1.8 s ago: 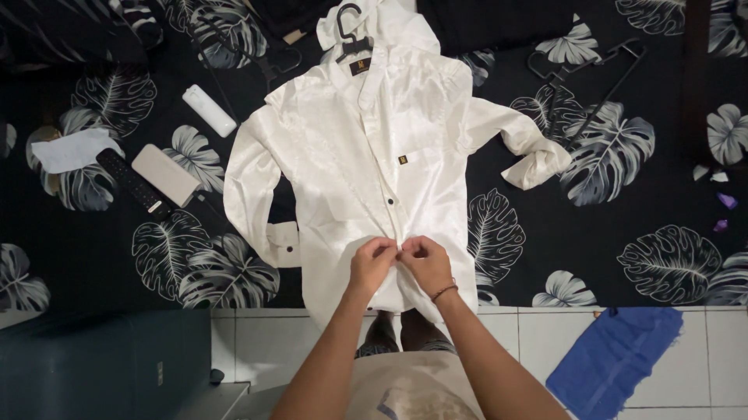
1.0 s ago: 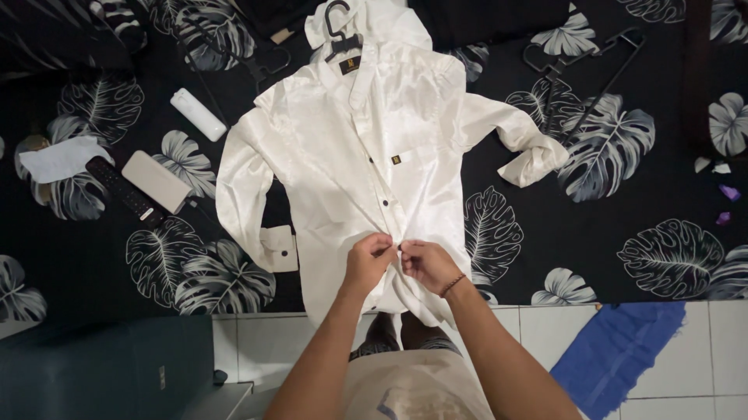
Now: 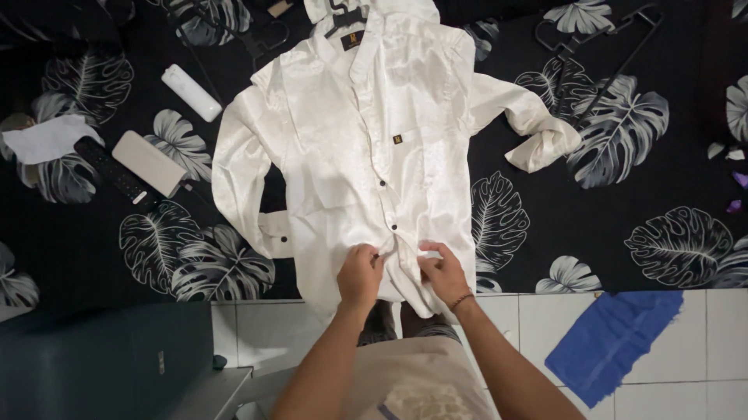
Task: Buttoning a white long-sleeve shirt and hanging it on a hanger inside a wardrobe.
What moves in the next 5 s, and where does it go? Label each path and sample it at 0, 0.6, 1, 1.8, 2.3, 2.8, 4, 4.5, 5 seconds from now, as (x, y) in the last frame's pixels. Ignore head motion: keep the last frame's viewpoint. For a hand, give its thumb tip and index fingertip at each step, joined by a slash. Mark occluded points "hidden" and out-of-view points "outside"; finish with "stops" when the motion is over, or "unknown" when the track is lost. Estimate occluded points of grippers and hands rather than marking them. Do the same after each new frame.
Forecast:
left hand: (380, 259)/(375, 253) (409, 283)/(406, 275) (410, 285)/(407, 274) (410, 277)/(407, 271) (408, 273)/(405, 268) (412, 270)/(407, 268) (385, 195)/(385, 181) (375, 252)/(351, 241) (387, 244)/(387, 240)
right hand: (419, 261)/(421, 251) (421, 275)/(424, 272) (424, 279)/(424, 278) (425, 272)/(419, 275) (425, 271)/(416, 273) (415, 279)/(420, 275) (438, 235)/(442, 233) (409, 227)/(417, 234) (441, 229)/(455, 224)

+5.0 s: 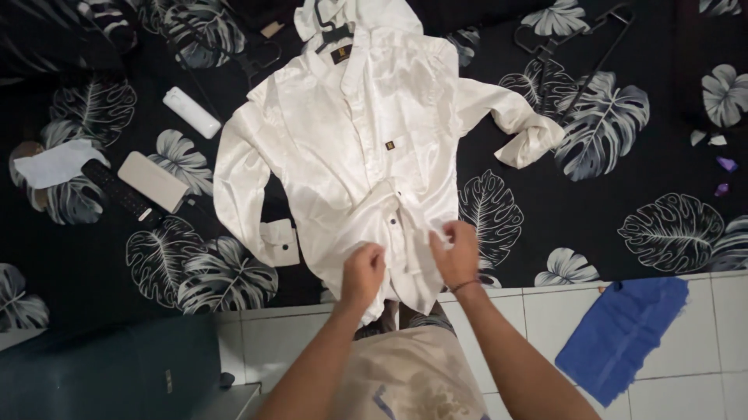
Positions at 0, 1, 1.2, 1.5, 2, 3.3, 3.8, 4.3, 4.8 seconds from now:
white long-sleeve shirt: (374, 166) (376, 163) (373, 163) (375, 167) (376, 164) (375, 165) (377, 174) (379, 173) (385, 195)
left hand: (378, 252)/(377, 248) (408, 258)/(408, 252) (404, 270)/(403, 264) (410, 279)/(408, 274) (410, 274)/(410, 269) (409, 282)/(404, 275) (410, 330)/(413, 329) (347, 294)/(326, 295) (300, 313)/(312, 302)
right hand: (430, 234)/(445, 228) (418, 259)/(419, 253) (417, 272)/(421, 263) (423, 274)/(430, 265) (427, 273)/(436, 263) (422, 282)/(431, 278) (436, 278)/(441, 277) (474, 280)/(474, 281) (529, 305)/(522, 283)

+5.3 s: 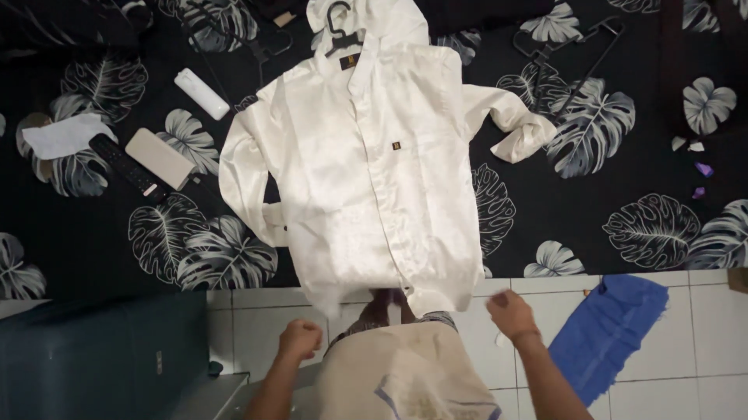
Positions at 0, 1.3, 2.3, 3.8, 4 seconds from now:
white long-sleeve shirt: (376, 173) (350, 141) (362, 147) (367, 99) (369, 96)
left hand: (319, 333)/(319, 331) (390, 270)/(385, 274) (395, 273)/(394, 270) (273, 45)/(259, 22) (266, 61)/(241, 41)
right hand: (486, 304)/(492, 301) (460, 342)/(463, 340) (409, 281)/(404, 287) outside outside

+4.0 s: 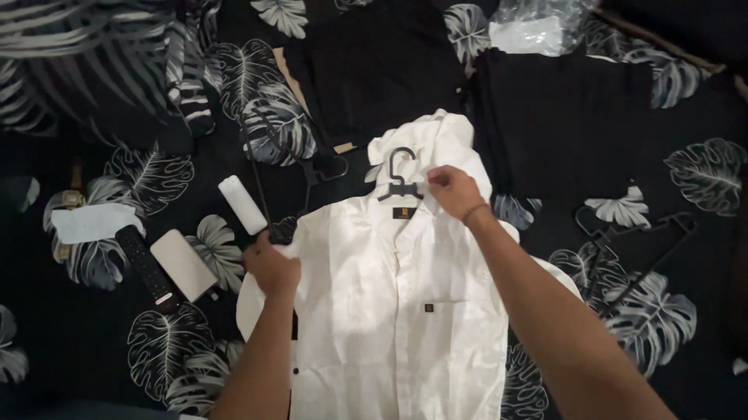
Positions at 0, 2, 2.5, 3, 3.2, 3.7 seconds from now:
white long-sleeve shirt: (397, 315) outside (739, 104) (625, 120) (664, 128) (479, 103)
left hand: (291, 259)/(270, 233) outside unknown

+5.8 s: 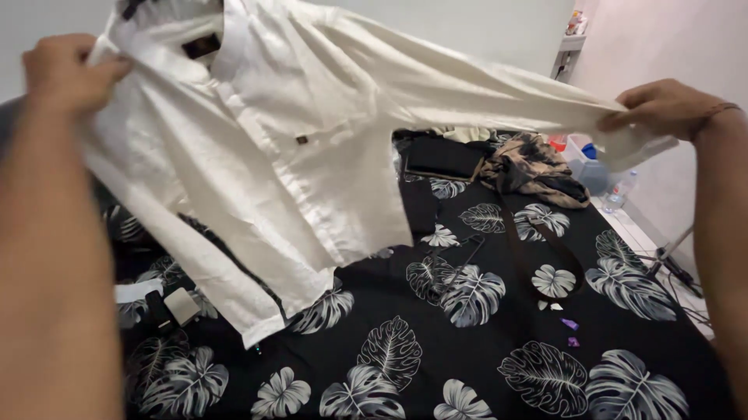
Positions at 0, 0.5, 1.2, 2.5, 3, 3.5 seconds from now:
white long-sleeve shirt: (275, 146) (229, 174) (215, 182) (368, 235) (346, 233) (342, 240)
black plastic hanger: (134, 6) (125, 10) (112, 15) (335, 97) (328, 102) (348, 114)
right hand: (604, 127)/(610, 122) (641, 97)/(641, 99) (525, 88)/(524, 75) (385, 189)/(391, 181) (379, 188)/(384, 181) (405, 167)/(400, 164)

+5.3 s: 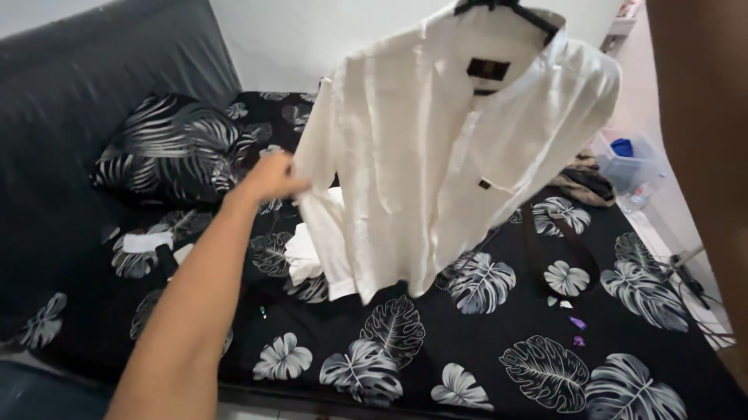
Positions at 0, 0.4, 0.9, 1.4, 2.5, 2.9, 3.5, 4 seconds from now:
white long-sleeve shirt: (432, 157) (446, 178) (449, 178) (439, 190) outside outside hidden hidden
black plastic hanger: (497, 5) (553, 25) (523, 36) (475, 77) (176, 398) outside hidden hidden
left hand: (305, 184)/(297, 172) (183, 152)/(203, 158) (132, 239)/(117, 235) (195, 288)/(192, 266) outside outside unknown
right hand: (537, 46)/(544, 29) (569, 131)/(571, 117) (549, 154)/(546, 145) (477, 92)/(472, 87) (232, 279)/(220, 271) (76, 413)/(51, 371) outside outside

